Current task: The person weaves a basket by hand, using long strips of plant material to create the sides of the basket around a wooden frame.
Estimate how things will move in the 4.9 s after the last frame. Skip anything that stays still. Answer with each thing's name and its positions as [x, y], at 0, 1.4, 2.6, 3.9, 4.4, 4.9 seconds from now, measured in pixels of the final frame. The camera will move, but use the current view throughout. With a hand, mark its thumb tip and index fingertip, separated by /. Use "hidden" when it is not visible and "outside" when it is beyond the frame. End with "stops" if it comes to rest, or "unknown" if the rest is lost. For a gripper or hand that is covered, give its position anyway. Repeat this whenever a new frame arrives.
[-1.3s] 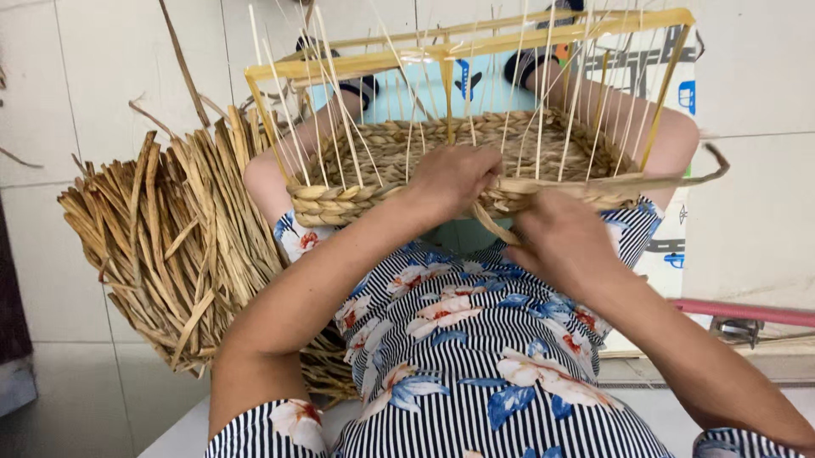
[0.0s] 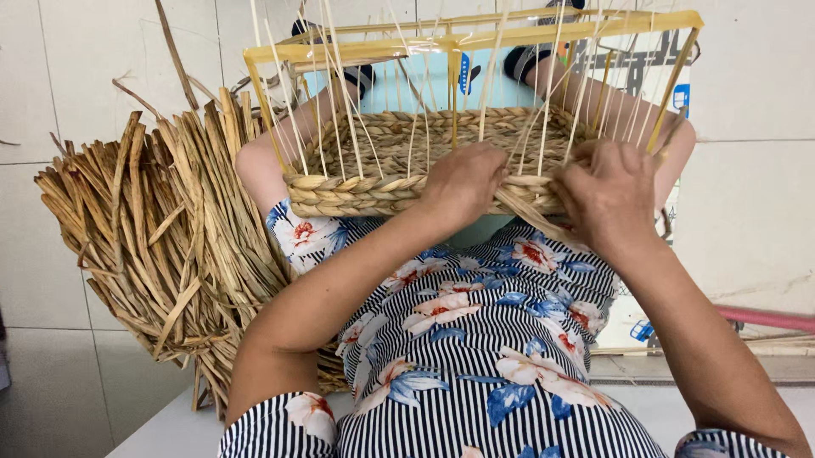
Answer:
woven basket with yellow frame: [465, 130] [468, 130] [460, 127] [458, 132] [490, 130] [476, 131]
dried plant strip: [541, 219] [594, 150] [567, 175] [561, 237] stops
dried plant strip: [599, 172] [580, 189] [631, 158] [616, 165] [629, 175] [610, 191]
left hand: [505, 176]/[496, 177] [523, 176]/[518, 174] [538, 184]/[540, 176] [531, 175]/[533, 178] [284, 126]/[274, 115] [258, 213]/[252, 210]
right hand: [562, 186]/[570, 172] [577, 177]/[550, 197] [571, 191]/[575, 179] [579, 184]/[587, 171] [622, 191]/[644, 179] [602, 189]/[618, 184]

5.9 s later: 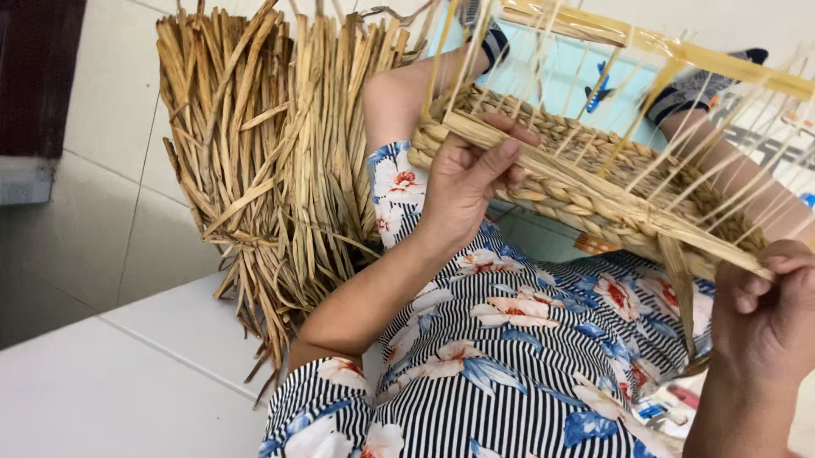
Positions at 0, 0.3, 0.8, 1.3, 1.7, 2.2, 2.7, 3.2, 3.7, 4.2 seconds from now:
woven basket with yellow frame: [605, 159] [605, 159] [605, 159] [605, 151] [598, 152] [589, 151] [594, 146] [585, 146] stops
dried plant strip: [722, 343] [719, 369] [719, 369] [719, 369] hidden hidden hidden hidden hidden hidden
long dried plant strip: [605, 193] [715, 240] [698, 263] [730, 267] [735, 267] [696, 357] outside [697, 264] [741, 251] [791, 229]
left hand: [506, 146]/[514, 133] [563, 172]/[572, 160] [680, 255]/[686, 246] [650, 245]/[656, 237] [661, 213]/[674, 195] [661, 231]/[669, 228] [667, 219]/[668, 210] [679, 224]/[677, 213] [681, 240]/[674, 237] [683, 237]/[681, 228]
right hand: outside/[777, 288] outside [697, 272]/[715, 253] [675, 246]/[682, 226] [683, 252]/[692, 240] [776, 253]/[757, 234] [719, 259]/[728, 252] [715, 273]/[736, 278] [762, 263]/[790, 254] [732, 259]/[740, 244]

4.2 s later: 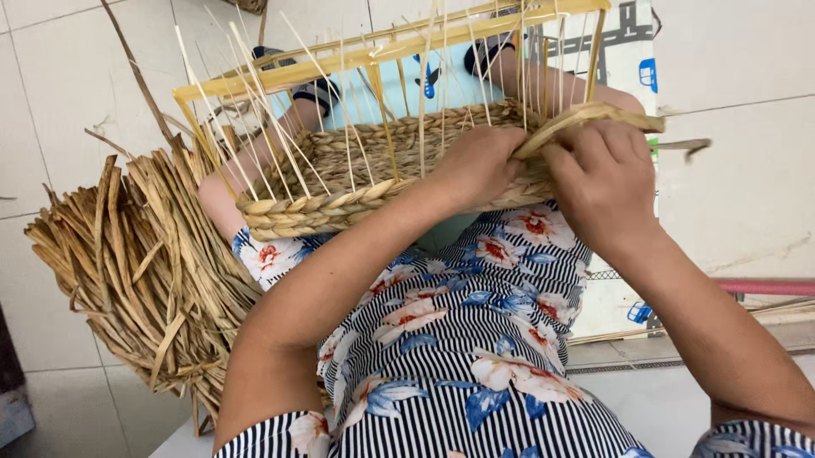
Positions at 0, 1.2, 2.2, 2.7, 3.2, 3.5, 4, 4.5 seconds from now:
long dried plant strip: [592, 116] [554, 163] [587, 168] [638, 92] [646, 148] [605, 151] [607, 168] [677, 103]
left hand: [526, 165]/[522, 158] [526, 159]/[526, 157] [548, 156]/[549, 153] [557, 163]/[546, 161] [564, 144]/[563, 141] [556, 152]/[561, 151] [566, 142]/[567, 133] [575, 146]/[564, 144]
right hand: [559, 170]/[553, 155] [574, 167]/[577, 138] [572, 208]/[592, 188] [574, 154]/[585, 145] [626, 156]/[622, 140] [595, 155]/[632, 104] [591, 180]/[598, 162] [593, 145]/[603, 140]

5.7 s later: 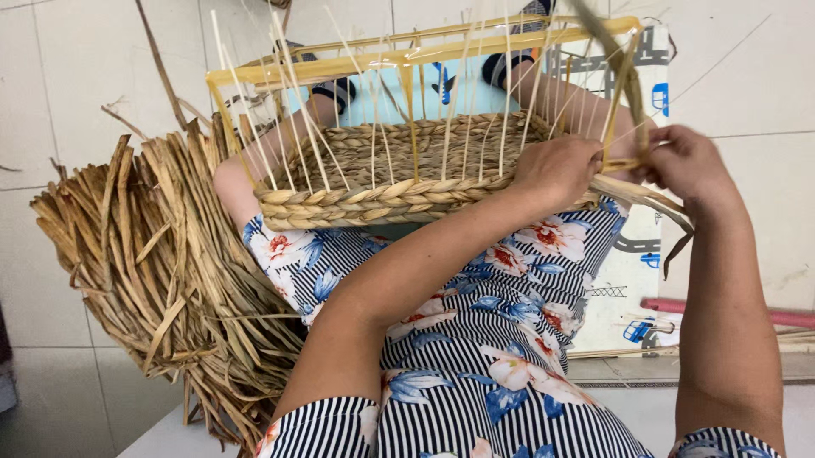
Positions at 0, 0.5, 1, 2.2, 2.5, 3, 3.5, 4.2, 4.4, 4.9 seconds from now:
woven basket with yellow frame: [427, 137] [423, 135] [432, 134] [457, 92] [477, 98] [443, 138] [467, 134] stops
long dried plant strip: [633, 95] [673, 109] [739, 178] [626, 38] [559, 135] [466, 270] [434, 262] [443, 261] [387, 225] [491, 122]
left hand: [601, 166]/[595, 170] [592, 163]/[588, 173] [631, 145]/[631, 142] outside [377, 142]/[377, 146] [347, 201]/[348, 190] [349, 196]/[347, 188] [376, 181]/[369, 186] [377, 190]/[380, 178] [386, 188]/[384, 183]
right hand: [643, 148]/[642, 134] [683, 139]/[707, 111] outside/[814, 177] [713, 91]/[722, 76] [577, 156]/[585, 131] [505, 287]/[493, 265] [384, 190]/[386, 196] [408, 209]/[414, 199] [409, 241]/[407, 210] [410, 193]/[402, 172]

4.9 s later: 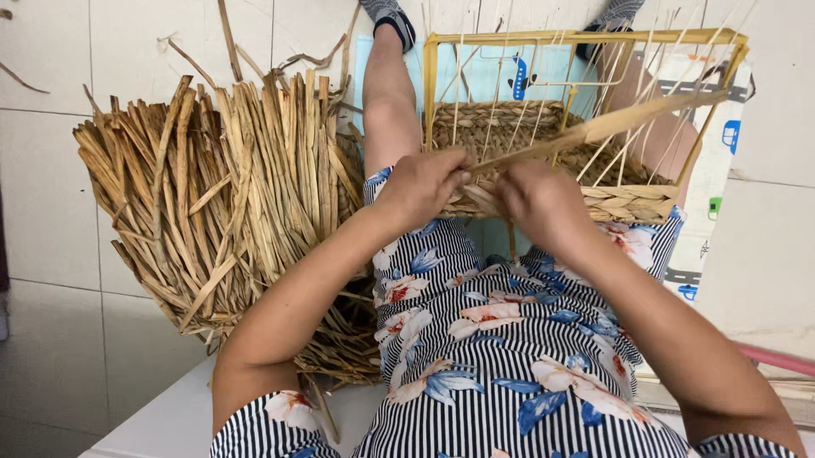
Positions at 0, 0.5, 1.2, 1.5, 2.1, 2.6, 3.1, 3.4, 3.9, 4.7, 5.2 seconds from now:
woven basket with yellow frame: [567, 135] [569, 133] [570, 133] [573, 133] [566, 132] [551, 137] [536, 130] [529, 131] [528, 127] [528, 133] [528, 137]
long dried plant strip: [599, 127] [623, 161] [612, 202] [642, 208] [578, 174] [513, 201] [535, 198] [517, 192] [520, 195] [520, 198] [513, 202]
left hand: [468, 176]/[465, 171] [475, 177]/[474, 172] [488, 169]/[495, 166] [502, 174]/[504, 166] [500, 173]/[501, 169] [488, 173]/[486, 171] [330, 152]/[335, 153] [359, 181]/[350, 180] [248, 183]/[246, 160] [311, 189]/[309, 185] [211, 151]/[213, 150]
right hand: [496, 185]/[492, 163] [518, 196]/[496, 182] [508, 227]/[524, 206] [547, 177]/[539, 154] [520, 199]/[507, 199] [520, 192]/[525, 175] [550, 185]/[582, 164] [532, 196]/[552, 184] [544, 195]/[561, 188] [549, 202]/[564, 190] [541, 202]/[551, 193]

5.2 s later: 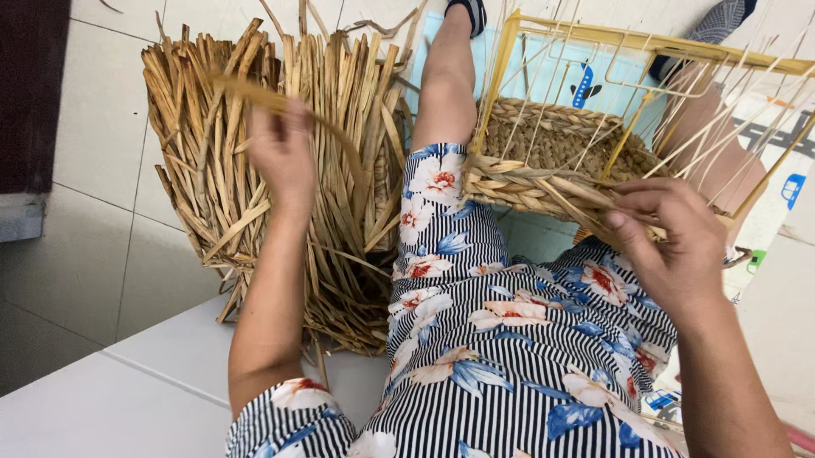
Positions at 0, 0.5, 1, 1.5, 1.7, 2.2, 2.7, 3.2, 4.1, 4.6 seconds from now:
woven basket with yellow frame: [618, 146] [630, 146] [630, 146] [630, 146] [642, 145] [641, 148] [641, 147] [647, 147] [641, 146] [643, 153]
wide dried plant strip: [287, 108] [565, 213] [649, 221] [598, 236] [634, 225] [663, 225] [677, 226] [689, 155] [615, 254] [641, 181]
left hand: [291, 97]/[291, 96] [502, 249]/[505, 236] [522, 193]/[528, 181] [567, 235]/[566, 229] [553, 179]/[558, 160] [547, 188]/[546, 180] [555, 187]/[570, 170] [563, 187]/[555, 176] [576, 177]/[585, 172] [584, 196]/[585, 185]
right hand: [610, 216]/[623, 208] [648, 236]/[588, 202] [786, 268]/[789, 249] [579, 244]/[588, 234] [592, 223]/[605, 217] [550, 188]/[562, 180] [594, 217]/[598, 212] [593, 181]/[596, 143] [647, 213]/[658, 202] [670, 181]/[683, 184]

